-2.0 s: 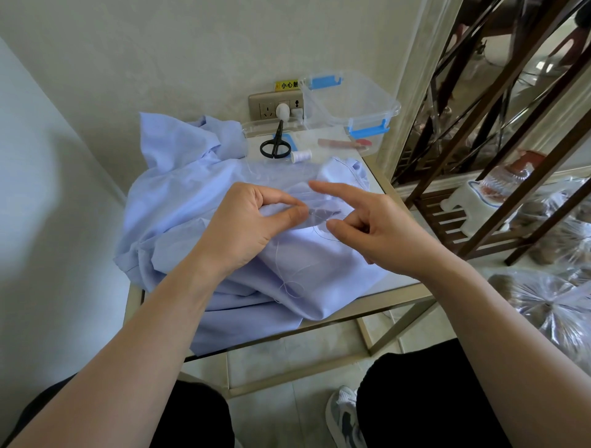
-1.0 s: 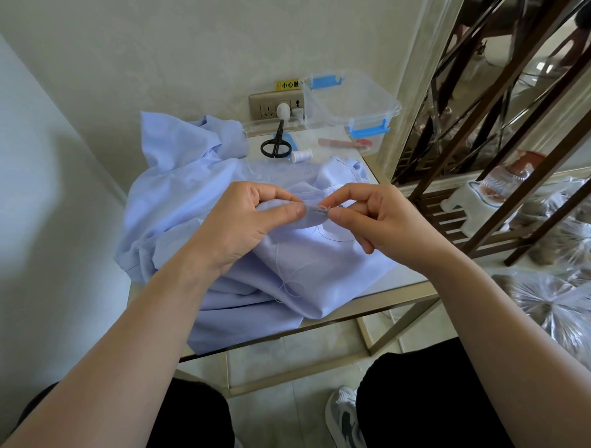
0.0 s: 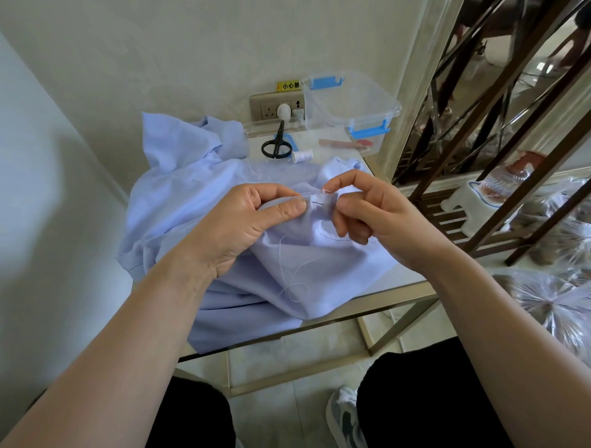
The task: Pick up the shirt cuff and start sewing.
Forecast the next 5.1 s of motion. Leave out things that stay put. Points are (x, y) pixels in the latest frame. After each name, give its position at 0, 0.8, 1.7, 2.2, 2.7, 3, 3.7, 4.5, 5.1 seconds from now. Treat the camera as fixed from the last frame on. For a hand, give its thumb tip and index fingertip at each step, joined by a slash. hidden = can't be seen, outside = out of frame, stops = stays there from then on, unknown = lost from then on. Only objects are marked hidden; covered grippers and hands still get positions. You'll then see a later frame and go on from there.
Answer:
sewing needle with white thread: (319, 203) (306, 209) (334, 187) (320, 204) (328, 194) (323, 206) (307, 275) (314, 217) (328, 211)
left hand: (308, 204)/(312, 210) (316, 210)/(315, 218) (299, 191)/(298, 203) (306, 198)/(305, 206) (303, 194)/(303, 205) (300, 189)/(300, 202) (292, 185)/(293, 198) (299, 189)/(300, 200) (313, 209)/(313, 215)
right hand: (336, 202)/(327, 198) (311, 209)/(311, 209) (315, 202)/(324, 204) (308, 224)/(316, 230) (305, 209)/(321, 220) (297, 224)/(320, 233) (305, 302)/(313, 303) (300, 237)/(307, 241) (329, 217)/(340, 220)

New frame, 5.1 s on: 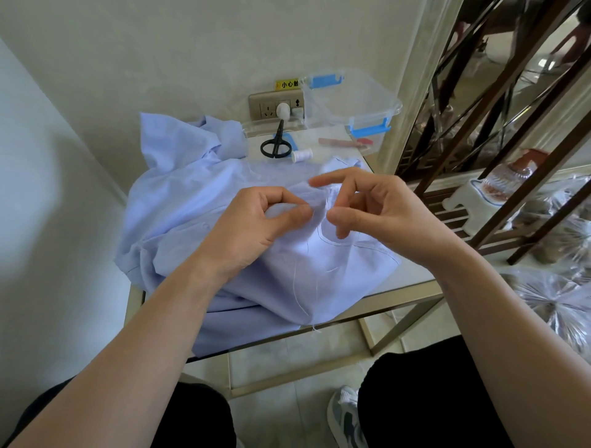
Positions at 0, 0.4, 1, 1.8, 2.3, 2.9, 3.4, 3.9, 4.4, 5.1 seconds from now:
sewing needle with white thread: (328, 212) (330, 219) (329, 221) (325, 221) (323, 218) (325, 215) (325, 211) (323, 212) (313, 209) (299, 202)
right hand: (328, 218)/(340, 220) (340, 230)/(349, 229) (341, 230)/(351, 232) (336, 229)/(347, 232) (333, 225)/(344, 227) (337, 222)/(342, 221) (336, 215)/(336, 213) (334, 216)/(336, 215) (325, 214)/(324, 217) (321, 215)/(323, 214)

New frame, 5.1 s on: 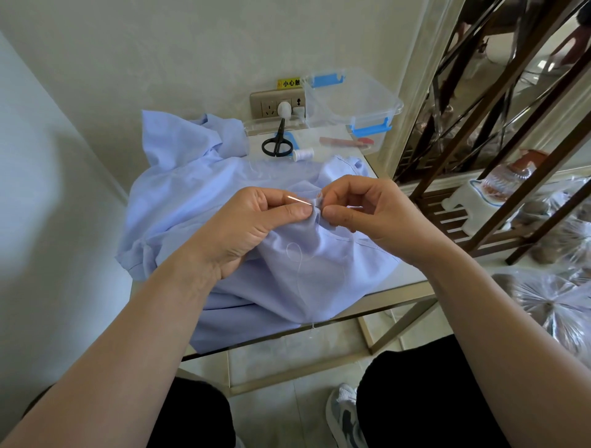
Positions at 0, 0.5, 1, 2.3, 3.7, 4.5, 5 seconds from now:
sewing needle with white thread: (301, 200) (302, 205) (319, 294) (333, 200) (333, 193) (330, 211) (327, 212)
left hand: (314, 210)/(319, 216) (316, 209)/(312, 215) (283, 182)/(285, 189) (300, 192)/(303, 198) (306, 205)/(307, 207) (301, 204)/(302, 208) (303, 204)/(302, 209)
right hand: (323, 213)/(325, 212) (306, 206)/(308, 205) (329, 314)/(325, 313) (306, 198)/(314, 206) (333, 190)/(338, 198) (343, 212)/(350, 214) (338, 217)/(346, 218)

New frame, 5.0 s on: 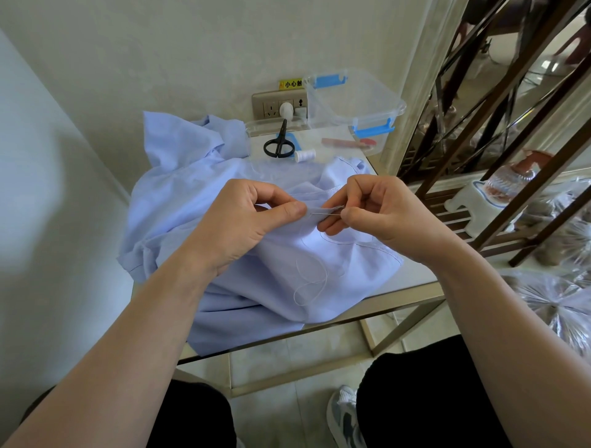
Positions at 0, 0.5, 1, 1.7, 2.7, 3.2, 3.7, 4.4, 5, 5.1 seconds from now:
sewing needle with white thread: (329, 214) (327, 215) (324, 211) (325, 205) (321, 207) (309, 199) (300, 203) (299, 207) (305, 297) (295, 218)
left hand: (305, 206)/(304, 211) (306, 208)/(303, 214) (304, 210)/(307, 210) (305, 212)/(317, 213) (306, 209)/(322, 214) (304, 204)/(314, 207) (308, 208)/(318, 215) (303, 201)/(309, 213) (277, 191)/(281, 199) (278, 191)/(283, 199)
right hand: (341, 219)/(349, 220) (341, 220)/(349, 221) (338, 212)/(348, 215) (339, 204)/(341, 207) (332, 207)/(335, 209) (331, 201)/(329, 204) (325, 205)/(322, 208) (300, 206)/(309, 209) (315, 310)/(306, 320) (302, 236)/(294, 245)

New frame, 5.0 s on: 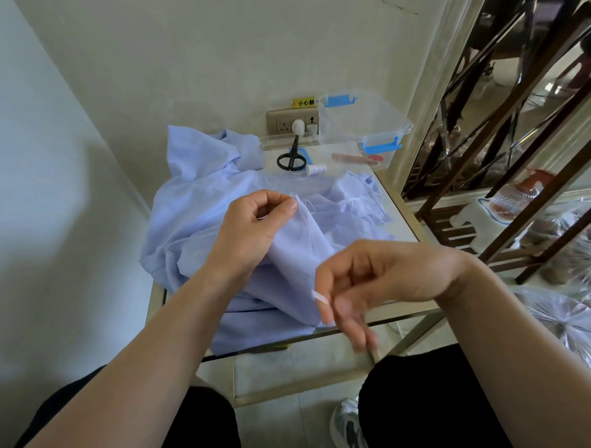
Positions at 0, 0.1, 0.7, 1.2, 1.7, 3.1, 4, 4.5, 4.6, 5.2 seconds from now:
sewing needle with white thread: (320, 297) (312, 225) (317, 209) (339, 213) (318, 240) (331, 209) (324, 237) (324, 239) (323, 240) (321, 224)
left hand: (293, 201)/(297, 208) (294, 201)/(298, 209) (301, 201)/(303, 212) (306, 203)/(308, 213) (302, 200)/(303, 213) (313, 221)/(318, 225) (305, 232)/(309, 237) (309, 234)/(306, 240) (309, 235)/(305, 243) (306, 226)/(308, 231)
right hand: (329, 309)/(322, 318) (318, 242)/(310, 250) (307, 220)/(319, 229) (308, 217)/(322, 222) (304, 262)/(314, 264) (333, 213)/(339, 220) (338, 243)/(347, 247) (340, 245)/(349, 250) (338, 246)/(347, 250) (334, 221)/(335, 228)

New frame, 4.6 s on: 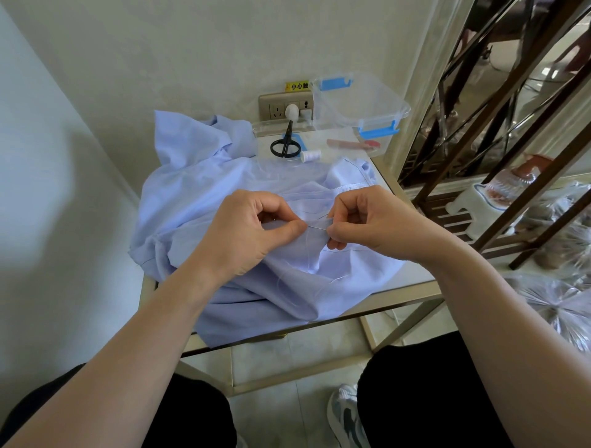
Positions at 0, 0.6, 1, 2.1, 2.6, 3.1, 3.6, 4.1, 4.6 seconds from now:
sewing needle with white thread: (318, 228) (316, 211) (314, 213) (295, 209) (302, 213) (349, 318) (330, 199) (333, 197) hidden
left hand: (303, 223)/(300, 231) (300, 213)/(302, 219) (298, 214)/(307, 219) (308, 213)/(311, 217) (307, 209)/(307, 220) (288, 191)/(292, 200) (293, 191)/(298, 200) stops
right hand: (333, 234)/(343, 238) (329, 208)/(330, 215) (328, 212)/(325, 219) (318, 210)/(318, 213) (304, 211)/(306, 210) (352, 317)/(347, 325) (297, 207)/(311, 207) (309, 200)/(312, 202) (305, 201)/(315, 197)

